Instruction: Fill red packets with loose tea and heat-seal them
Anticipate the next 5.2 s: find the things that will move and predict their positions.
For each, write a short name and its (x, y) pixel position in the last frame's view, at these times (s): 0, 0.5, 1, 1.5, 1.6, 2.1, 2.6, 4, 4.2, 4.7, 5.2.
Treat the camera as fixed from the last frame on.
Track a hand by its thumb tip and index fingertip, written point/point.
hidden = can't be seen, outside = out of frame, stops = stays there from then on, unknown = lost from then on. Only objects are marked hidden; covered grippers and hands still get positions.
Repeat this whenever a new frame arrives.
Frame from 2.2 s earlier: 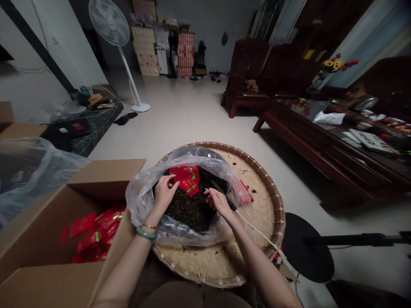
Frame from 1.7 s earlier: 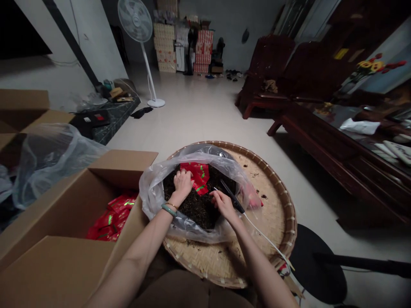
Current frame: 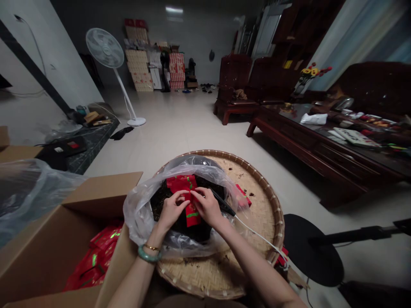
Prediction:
red foil tea packet: (192, 211) (194, 216) (194, 205) (196, 204) (195, 209) (192, 217) (192, 213) (182, 207) stops
left hand: (189, 201)/(189, 193) (190, 204)/(189, 197) (191, 209)/(192, 201) (189, 208)/(191, 204) (188, 207)/(192, 202) (180, 205)/(188, 205) (190, 219)/(193, 205) (183, 211)/(182, 202) (184, 211)/(182, 201) stops
right hand: (196, 200)/(190, 190) (196, 205)/(190, 199) (200, 203)/(197, 204) (200, 207)/(199, 206) (197, 216)/(193, 207) (202, 206)/(195, 220) (200, 199)/(190, 214) (198, 209)/(196, 206) (204, 201)/(200, 204) (205, 202)/(199, 199) (204, 203)/(200, 197)

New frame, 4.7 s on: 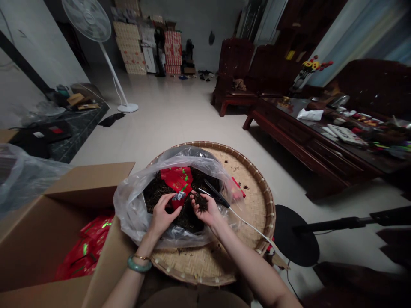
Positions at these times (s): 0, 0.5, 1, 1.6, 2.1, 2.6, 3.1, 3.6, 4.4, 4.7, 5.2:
handful of loose dark tea leaves: (201, 203) (202, 205) (199, 208) (197, 206) (198, 204) (201, 203) (198, 200) (194, 201) (191, 201) (190, 200) hidden
left hand: (179, 205)/(178, 195) (180, 206)/(178, 196) (180, 207)/(178, 197) (179, 207)/(177, 197) (180, 208)/(178, 197) (180, 209)/(179, 197) (184, 211)/(186, 198) (184, 211)/(186, 198) (184, 211)/(185, 197) stops
right hand: (199, 195)/(194, 191) (199, 195)/(195, 190) (200, 199)/(196, 196) (199, 199)/(196, 197) (199, 195)/(194, 192) (201, 194)/(195, 195) (192, 190)/(190, 197) (198, 208)/(188, 202) (194, 204)/(185, 201) (193, 205)/(186, 198) (189, 204)/(181, 203)

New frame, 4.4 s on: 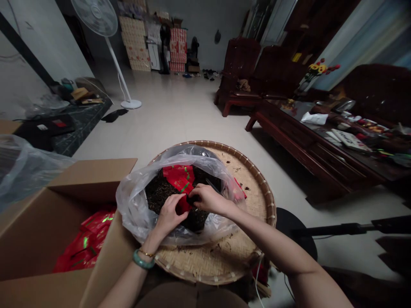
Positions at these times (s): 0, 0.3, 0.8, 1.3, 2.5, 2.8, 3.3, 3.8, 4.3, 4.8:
left hand: (185, 209)/(187, 195) (185, 208)/(186, 195) (185, 210)/(185, 197) (184, 209)/(184, 196) (183, 209)/(185, 191) (185, 208)/(180, 188) stops
right hand: (196, 203)/(187, 200) (195, 203)/(188, 197) (192, 203)/(183, 201) (191, 200)/(184, 198) (181, 210)/(181, 206) (183, 208)/(182, 208) (184, 202)/(182, 200) (180, 212)/(179, 203) (179, 208)/(178, 209) (179, 209)/(177, 208)

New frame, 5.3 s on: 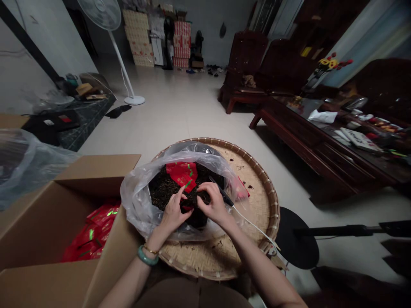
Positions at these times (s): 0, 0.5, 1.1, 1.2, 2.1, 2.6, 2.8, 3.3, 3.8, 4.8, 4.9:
red foil tea packet: (187, 207) (186, 206) (190, 204) (192, 203) (194, 213) (191, 206) (191, 206) (193, 215) (189, 211) (191, 210) (191, 214)
black handheld heat sealer: (223, 195) (223, 195) (223, 195) (223, 195) (223, 195) (223, 195) (223, 195) (223, 195) (217, 187) (207, 193) (203, 197)
left hand: (190, 208)/(185, 186) (190, 208)/(184, 187) (192, 213)/(191, 207) (193, 214)/(193, 208) (202, 222)/(201, 215) (201, 214)/(197, 206) (200, 211)/(198, 206) (205, 217)/(202, 211) (200, 210)/(197, 204) (201, 217)/(199, 209) (202, 217)/(200, 209)
right hand: (198, 197)/(196, 193) (197, 193)/(193, 193) (201, 195)/(198, 192) (199, 195)/(199, 184) (190, 197)/(196, 204) (199, 199)/(198, 199) (198, 196)/(197, 196) (197, 190)/(196, 193) (213, 192)/(214, 178) (205, 198)/(199, 190) (203, 201)/(197, 194)

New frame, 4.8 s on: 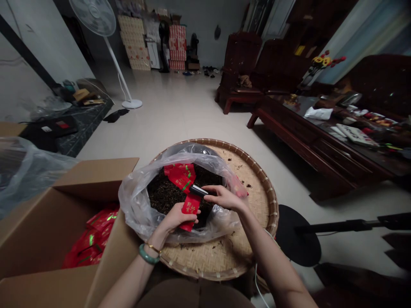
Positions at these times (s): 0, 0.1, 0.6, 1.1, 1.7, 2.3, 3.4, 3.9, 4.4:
red foil tea packet: (190, 211) (190, 215) (191, 215) (190, 211) (193, 217) (129, 213) (137, 223) (132, 234) hidden
black handheld heat sealer: (205, 193) (201, 198) (200, 198) (214, 190) (221, 198) stops
left hand: (200, 218)/(197, 210) (200, 218)/(198, 210) (201, 218)/(199, 211) (200, 218)/(197, 211) (203, 225)/(202, 218) (168, 179)/(163, 170) unknown
right hand: (203, 199)/(197, 191) (201, 202)/(195, 195) (199, 202)/(194, 197) (213, 194)/(211, 185) (190, 197)/(194, 203) (202, 191)/(198, 196) (141, 214)/(144, 196) (133, 210)/(138, 205) (170, 191)/(165, 185)

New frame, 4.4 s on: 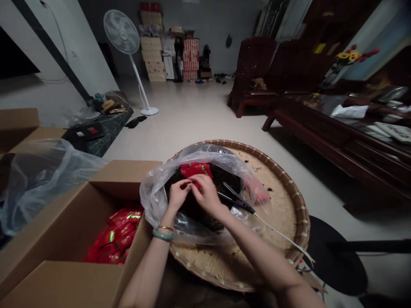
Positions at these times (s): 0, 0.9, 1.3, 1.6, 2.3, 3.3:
red foil tea packet: (191, 182) (216, 212) (209, 207) (211, 198) (206, 201) (194, 200)
right hand: (188, 187)/(184, 181) (217, 200)/(211, 191) (217, 199)/(215, 201) (217, 197)/(217, 200) (212, 201)/(205, 197) (209, 201)/(206, 196)

